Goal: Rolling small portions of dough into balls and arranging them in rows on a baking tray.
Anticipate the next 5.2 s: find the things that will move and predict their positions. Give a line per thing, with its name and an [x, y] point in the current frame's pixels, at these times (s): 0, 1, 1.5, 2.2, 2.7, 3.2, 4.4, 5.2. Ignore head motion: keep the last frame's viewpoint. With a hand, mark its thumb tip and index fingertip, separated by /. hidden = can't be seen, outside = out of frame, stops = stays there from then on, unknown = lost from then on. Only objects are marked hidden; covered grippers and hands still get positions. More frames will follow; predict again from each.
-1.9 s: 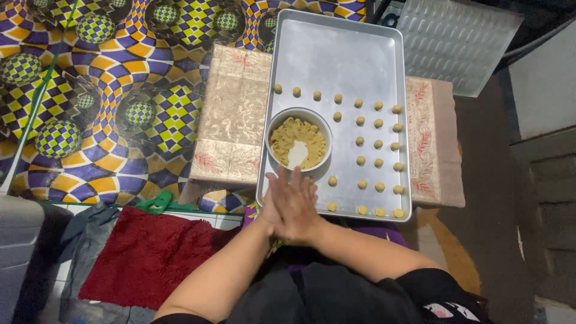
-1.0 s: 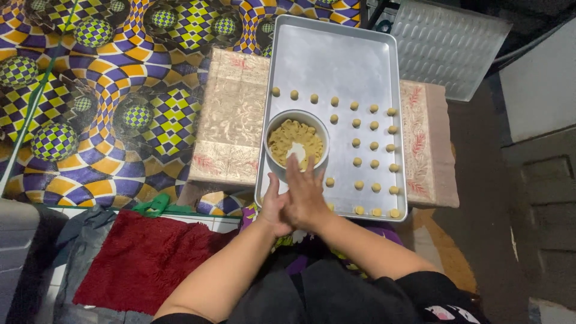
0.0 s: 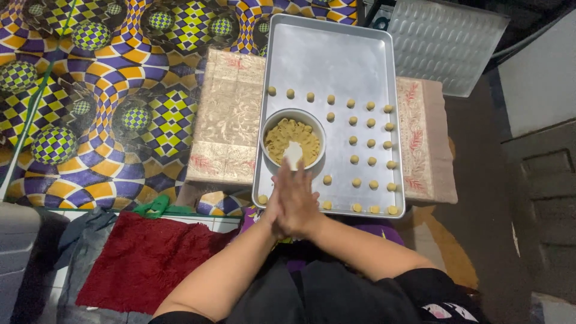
left hand: [269, 164]/[304, 169] [258, 182]/[301, 182] [274, 186]/[299, 181] [255, 182]/[308, 184] [262, 187]/[312, 194] [260, 183]/[307, 184] [267, 182]/[309, 184] [258, 180]/[300, 176]
right hand: [270, 215]/[284, 166] [270, 230]/[271, 186] [260, 236]/[258, 193] [280, 206]/[289, 166] [284, 204]/[291, 168] [287, 211]/[293, 170] [279, 213]/[280, 178] [276, 239]/[272, 195]

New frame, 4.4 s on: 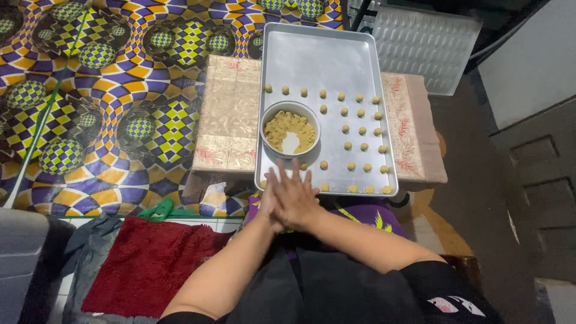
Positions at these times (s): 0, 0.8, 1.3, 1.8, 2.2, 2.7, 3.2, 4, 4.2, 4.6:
small yellow dough ball: hidden hidden hidden hidden hidden hidden hidden [266, 169] [257, 172] [257, 177]
left hand: [262, 171]/[302, 174] [253, 169]/[292, 166] [259, 173]/[300, 170] [262, 172]/[300, 167] [292, 188]/[292, 165] [264, 168]/[306, 171] [267, 169]/[308, 179] [251, 155]/[269, 148] [252, 153]/[258, 147] [233, 155]/[257, 149]
right hand: [275, 201]/[274, 168] [273, 225]/[267, 183] [270, 229]/[272, 183] [277, 209]/[283, 168] [282, 196]/[285, 161] [276, 200]/[280, 162] [283, 194]/[282, 159] [299, 159]/[299, 146] [295, 165]/[292, 154] [301, 165]/[292, 156]

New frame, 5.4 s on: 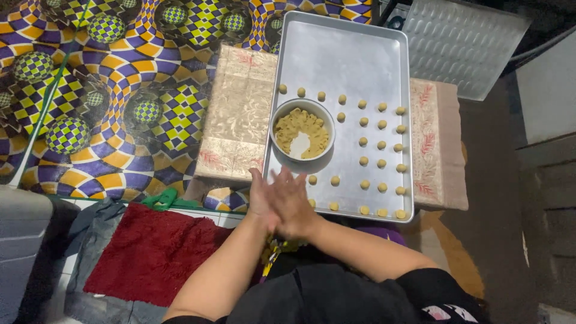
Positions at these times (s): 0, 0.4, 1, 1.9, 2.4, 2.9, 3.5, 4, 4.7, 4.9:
small yellow dough ball: hidden hidden [286, 206] [291, 181] stops
left hand: [247, 169]/[288, 168] [254, 174]/[290, 177] [248, 169]/[280, 173] [249, 169]/[257, 167] [248, 168]/[255, 166] [250, 169]/[256, 167] [253, 170]/[260, 168] [256, 169]/[264, 169] [262, 171]/[269, 171] [261, 171]/[269, 171]
right hand: [270, 223]/[265, 181] [271, 222]/[271, 180] [288, 209]/[280, 199] [287, 188]/[290, 180] [305, 185]/[305, 176] [278, 187]/[281, 189] [300, 157]/[293, 151] [284, 153]/[280, 140] [292, 146]/[289, 135] [295, 142]/[295, 132]

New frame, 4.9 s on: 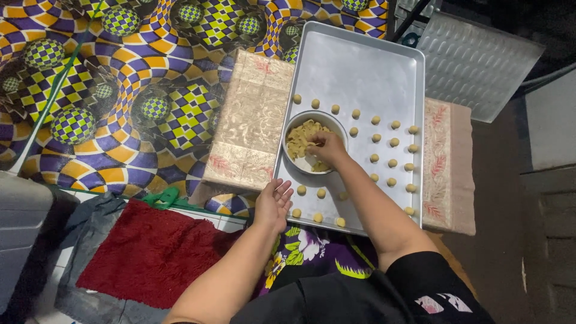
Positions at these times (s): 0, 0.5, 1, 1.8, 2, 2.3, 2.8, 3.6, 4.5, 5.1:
small yellow dough ball: [311, 145] [294, 178] hidden hidden hidden hidden hidden hidden hidden hidden
left hand: [274, 179]/[281, 179] [271, 172]/[282, 174] [284, 179]/[289, 172] [249, 171]/[286, 170] [251, 177]/[290, 179] [253, 175]/[291, 169] [254, 178]/[298, 176] [258, 179]/[290, 174] [256, 178]/[294, 173] [270, 180]/[311, 184]
right hand: [308, 150]/[309, 141] [295, 176]/[293, 168] [288, 203]/[282, 199] [267, 224]/[261, 173] [273, 206]/[289, 158] [269, 231]/[279, 179] [278, 216]/[290, 175] [272, 241]/[290, 182] [275, 229]/[290, 183] [284, 203]/[303, 160]

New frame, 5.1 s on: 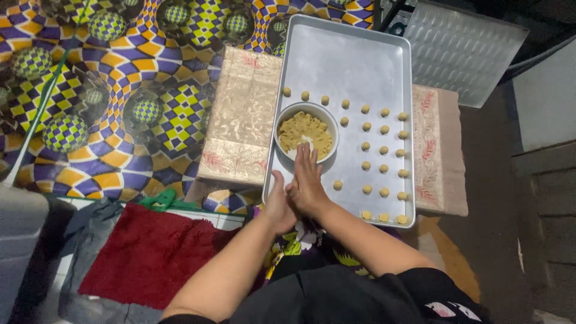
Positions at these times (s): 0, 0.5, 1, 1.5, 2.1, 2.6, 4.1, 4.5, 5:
left hand: [265, 170]/[305, 172] [262, 171]/[301, 170] [266, 168]/[303, 164] [267, 165]/[306, 165] [259, 161]/[289, 159] [250, 163]/[300, 160] [254, 165]/[297, 158] [254, 160]/[295, 158] [250, 162]/[291, 158]
right hand: [279, 191]/[296, 148] [283, 188]/[299, 150] [283, 182]/[298, 146] [284, 181]/[297, 146] [269, 214]/[277, 166] [279, 191]/[290, 142] [277, 197]/[293, 157] [278, 219]/[281, 172] [277, 220]/[280, 171]

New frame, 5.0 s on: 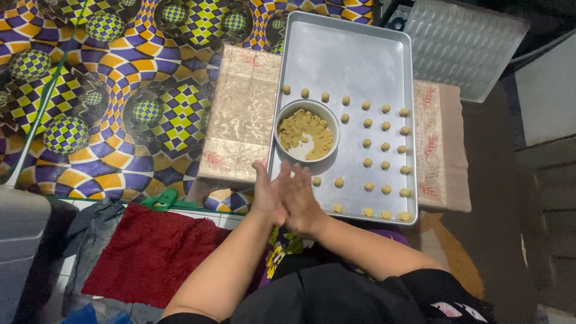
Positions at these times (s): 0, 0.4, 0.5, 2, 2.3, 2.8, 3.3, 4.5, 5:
left hand: [250, 161]/[291, 157] [248, 165]/[295, 163] [243, 166]/[291, 157] [286, 170]/[290, 157] [262, 161]/[285, 154] [260, 161]/[285, 156] [263, 160]/[288, 161] [264, 166]/[307, 173] [272, 165]/[302, 167]
right hand: [277, 220]/[279, 170] [277, 200]/[293, 148] [290, 175]/[305, 138] [310, 148]/[308, 144] [310, 144]/[310, 142] [318, 138]/[319, 127] [283, 192]/[282, 189] [270, 207]/[288, 159] [274, 216]/[287, 167]

